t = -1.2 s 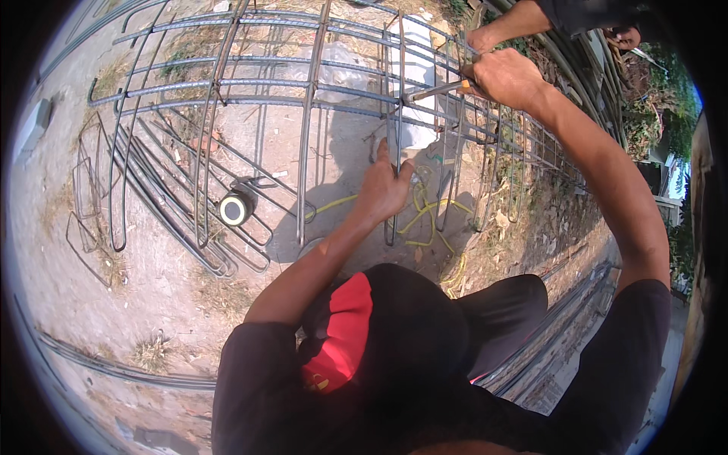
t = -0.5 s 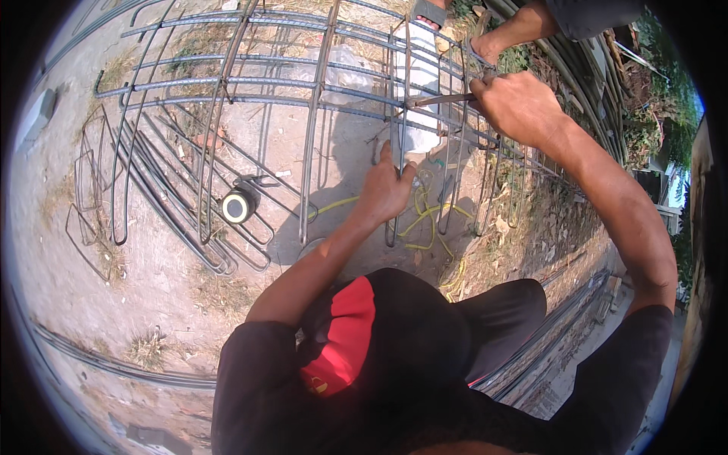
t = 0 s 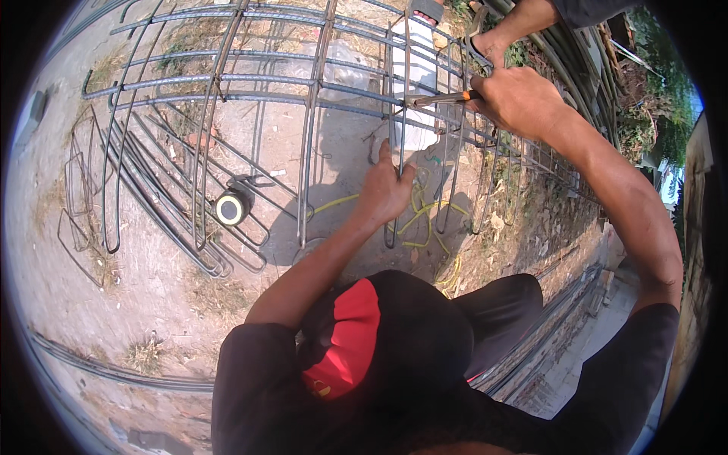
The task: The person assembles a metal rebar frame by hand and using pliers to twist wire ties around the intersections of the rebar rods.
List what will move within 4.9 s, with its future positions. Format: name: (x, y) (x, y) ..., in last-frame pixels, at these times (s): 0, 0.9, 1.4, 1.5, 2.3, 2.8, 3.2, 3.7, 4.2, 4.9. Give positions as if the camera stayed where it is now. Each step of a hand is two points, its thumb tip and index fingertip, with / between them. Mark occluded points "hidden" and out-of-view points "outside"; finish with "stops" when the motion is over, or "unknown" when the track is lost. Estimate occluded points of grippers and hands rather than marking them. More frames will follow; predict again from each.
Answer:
metal pliers: (448, 98) (447, 93) (448, 98) (452, 116) (446, 122) (522, 217) (453, 268) (444, 266) stops
rebar cage frame: (355, 66) (355, 66) (355, 66) (355, 66) (355, 66) (355, 66) (355, 66) (355, 66) (370, 59) (364, 67)
left hand: (411, 167)/(380, 146) (407, 166)/(382, 144) (408, 165)/(380, 139) (407, 165)/(379, 138) (406, 163)/(369, 137) (381, 121)/(373, 115) (390, 100)/(386, 107) (398, 99)/(396, 107) (410, 105)/(408, 113) (405, 103)/(402, 110)
right hand: (475, 87)/(488, 75) (481, 95)/(481, 81) (472, 108)/(482, 92) (464, 130)/(479, 138) (455, 131)/(461, 138) (528, 231)/(517, 225) (463, 278)/(462, 269) (449, 77)/(443, 65) (458, 95)/(464, 98) (450, 84)/(455, 83)

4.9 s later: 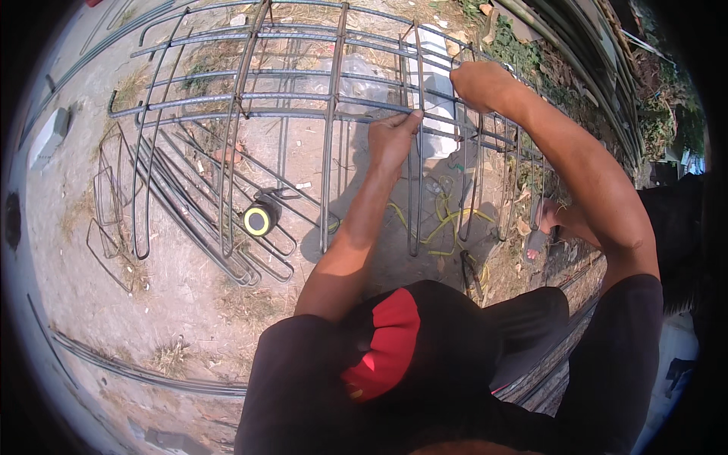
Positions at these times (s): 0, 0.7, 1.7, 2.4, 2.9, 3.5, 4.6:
rebar cage frame: (381, 80) (416, 98) (407, 82) (421, 89) (419, 84) (431, 83) (430, 83)
left hand: (423, 113)/(422, 121) (428, 125)/(414, 121) (438, 69)/(404, 68) (454, 88)/(446, 94) (458, 94)/(450, 101) stops
right hand: (465, 91)/(470, 90) (539, 124)/(532, 117) (458, 185)/(462, 174) (444, 194)/(434, 202) (497, 177)/(487, 172) (450, 184)/(460, 156) (452, 193)/(448, 184)

